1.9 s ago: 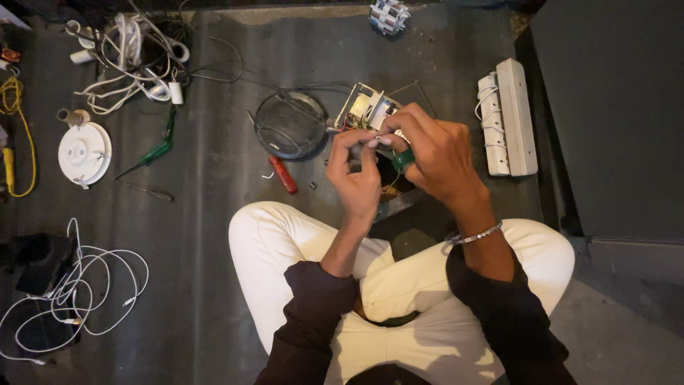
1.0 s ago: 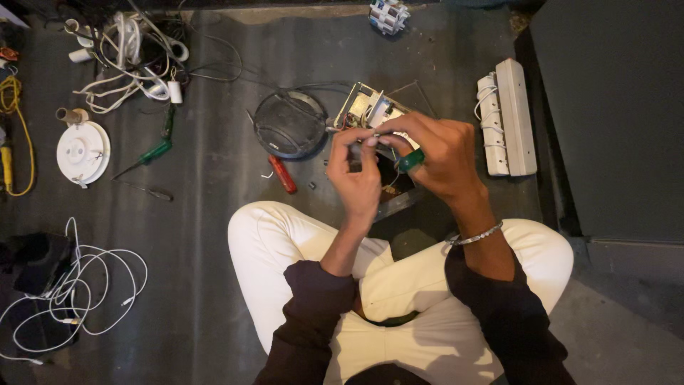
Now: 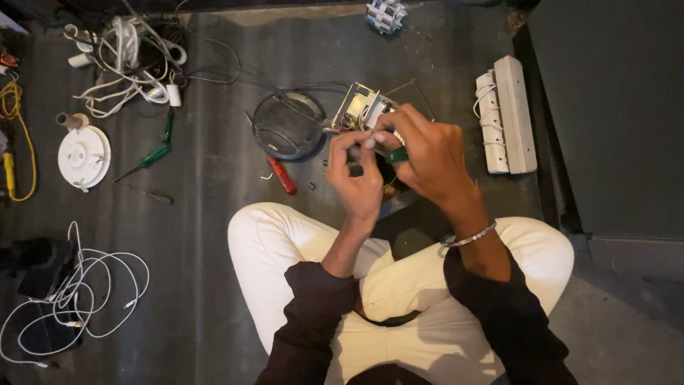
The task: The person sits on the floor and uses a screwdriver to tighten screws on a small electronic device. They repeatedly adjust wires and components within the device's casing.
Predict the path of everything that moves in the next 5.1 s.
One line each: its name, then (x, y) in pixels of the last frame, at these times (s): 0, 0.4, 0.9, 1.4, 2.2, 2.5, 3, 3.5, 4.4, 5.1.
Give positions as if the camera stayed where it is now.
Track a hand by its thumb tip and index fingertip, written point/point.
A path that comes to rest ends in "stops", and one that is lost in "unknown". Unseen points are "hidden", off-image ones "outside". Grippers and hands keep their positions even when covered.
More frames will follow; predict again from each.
green-handled screwdriver: (395, 156) (407, 156) (401, 154) (393, 155) (394, 157) (394, 154) (396, 153) (468, 137) (438, 111) (429, 106)
circuit board assembly with white faceplate: (373, 112) (375, 114) (375, 114) (372, 113) (372, 111) (373, 111) (375, 113) (382, 120) (388, 118) (383, 121)
left hand: (370, 140)/(366, 138) (371, 139)/(367, 136) (371, 141)/(368, 138) (367, 140)/(365, 135) (368, 137)/(365, 134) (374, 142)/(372, 136) (380, 144)/(375, 140) (295, 134)/(298, 132) (327, 165)/(329, 166) (390, 160)/(377, 139)
right hand: (380, 134)/(385, 128) (380, 135)/(383, 123) (382, 135)/(390, 130) (397, 142)/(385, 126) (379, 136)/(385, 128) (382, 133)/(392, 132) (383, 131)/(393, 131) (461, 109)/(432, 119) (416, 111)/(450, 78) (413, 109)/(450, 74)

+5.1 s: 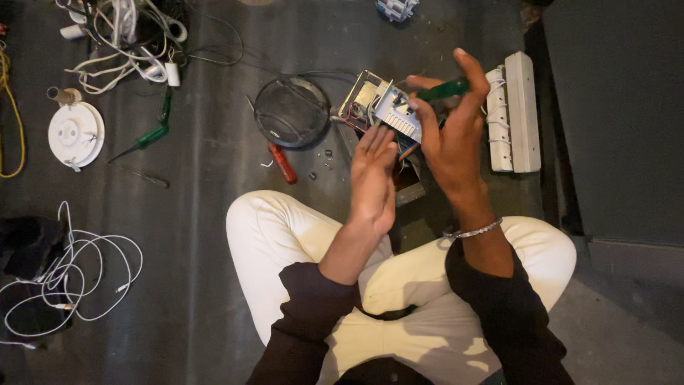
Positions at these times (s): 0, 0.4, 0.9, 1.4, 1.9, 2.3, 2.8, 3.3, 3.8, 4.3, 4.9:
green-handled screwdriver: (434, 93) (431, 92) (429, 84) (420, 91) (421, 98) (421, 95) (408, 97) (405, 94) (419, 88) (393, 101) (409, 94)
left hand: (391, 149)/(377, 127) (386, 127)/(394, 121) (399, 132)/(396, 122) (400, 131)/(400, 120) (401, 132)/(399, 122) (402, 133)/(402, 125) (411, 135)/(412, 127) stops
right hand: (417, 96)/(458, 59) (413, 96)/(456, 56) (411, 100)/(456, 56) (409, 103)/(438, 66) (403, 103)/(427, 78) (409, 101)/(425, 76) (415, 104)/(403, 71) (389, 101)/(404, 74) (403, 97)/(421, 74) (403, 104)/(386, 87) (430, 97)/(416, 80)

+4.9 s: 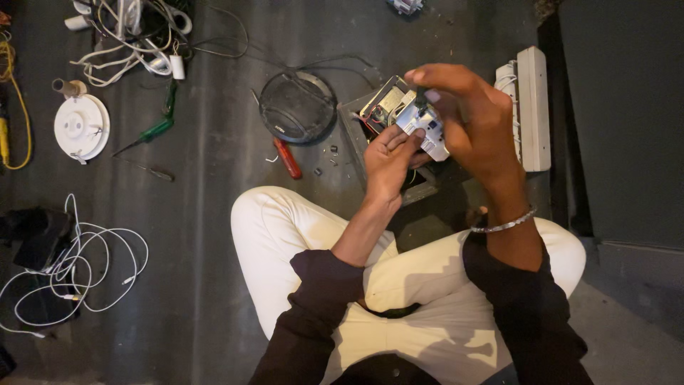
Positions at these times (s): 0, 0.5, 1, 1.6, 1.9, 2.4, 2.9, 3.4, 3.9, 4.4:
green-handled screwdriver: (420, 96) (429, 89) (429, 91) (430, 96) (425, 91) (326, 183) (326, 183) (326, 183) (326, 183) hidden
circuit board assembly with white faceplate: (405, 114) (405, 113) (405, 113) (403, 113) (405, 114) (397, 104) (392, 108) (390, 100) (391, 105) (398, 111)
left hand: (420, 134)/(420, 123) (418, 133)/(419, 121) (420, 133)/(419, 121) (419, 132)/(419, 119) (420, 132)/(420, 121) (411, 147)/(413, 133) (397, 149)/(393, 141) (337, 143)/(324, 140) (336, 155)/(333, 153) (345, 163)/(339, 157)
right hand: (442, 99)/(428, 81) (428, 99)/(438, 77) (434, 93)/(440, 71) (414, 109)/(438, 79) (441, 94)/(443, 74) (385, 146)/(379, 117) (399, 128)/(386, 114) (389, 123)/(386, 110) (392, 122)/(391, 114) (403, 114)/(406, 104)

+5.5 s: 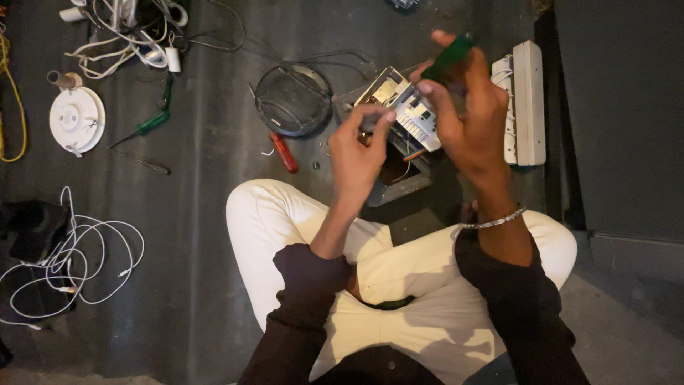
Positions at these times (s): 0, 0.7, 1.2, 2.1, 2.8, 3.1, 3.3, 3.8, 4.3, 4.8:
green-handled screwdriver: (440, 65) (435, 70) (431, 71) (417, 83) (421, 78) (423, 83) (426, 79) (431, 76) (435, 72) (438, 71)
left hand: (390, 118)/(387, 113) (399, 124)/(404, 118) (399, 122)/(409, 117) stops
right hand: (426, 78)/(439, 42) (426, 84)/(457, 37) (421, 86)/(449, 40) (412, 100)/(429, 67) (423, 86)/(434, 63) (407, 98)/(433, 67) (418, 85)/(432, 58) (422, 82)/(441, 52) (417, 88)/(459, 50) (414, 85)/(463, 40)

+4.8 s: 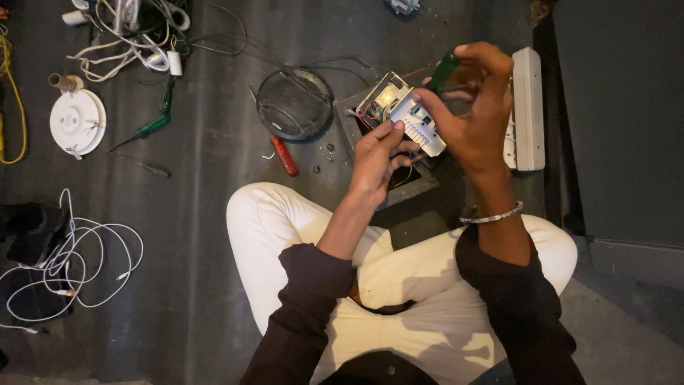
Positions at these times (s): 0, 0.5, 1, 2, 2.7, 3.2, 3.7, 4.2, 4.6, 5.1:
green-handled screwdriver: (439, 75) (439, 74) (433, 78) (438, 78) (419, 84) (420, 79) (431, 77) (435, 75) (422, 79) (429, 72)
right hand: (416, 89)/(464, 45) (418, 86)/(457, 41) (418, 91)/(447, 55) (423, 87)/(450, 50) (416, 92)/(417, 63) (418, 95)/(423, 59) (418, 96)/(445, 60) (422, 94)/(448, 54) (417, 97)/(429, 50) (415, 91)/(439, 45)

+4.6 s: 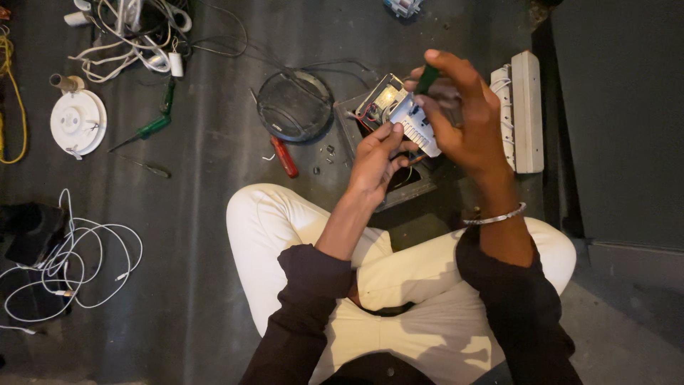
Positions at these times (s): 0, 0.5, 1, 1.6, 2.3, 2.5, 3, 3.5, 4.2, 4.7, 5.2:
green-handled screwdriver: (424, 82) (430, 76) (428, 80) (423, 82) (425, 82) (428, 79) (439, 68) (439, 69) (431, 79) (430, 78) (425, 83)
right hand: (418, 101)/(431, 54) (416, 94)/(442, 49) (409, 102)/(438, 53) (416, 99)/(431, 55) (423, 100)/(432, 51) (422, 100)/(437, 52) (421, 89)/(461, 37) (416, 93)/(456, 37) (416, 97)/(442, 46) (421, 95)/(444, 52) (415, 99)/(429, 57)

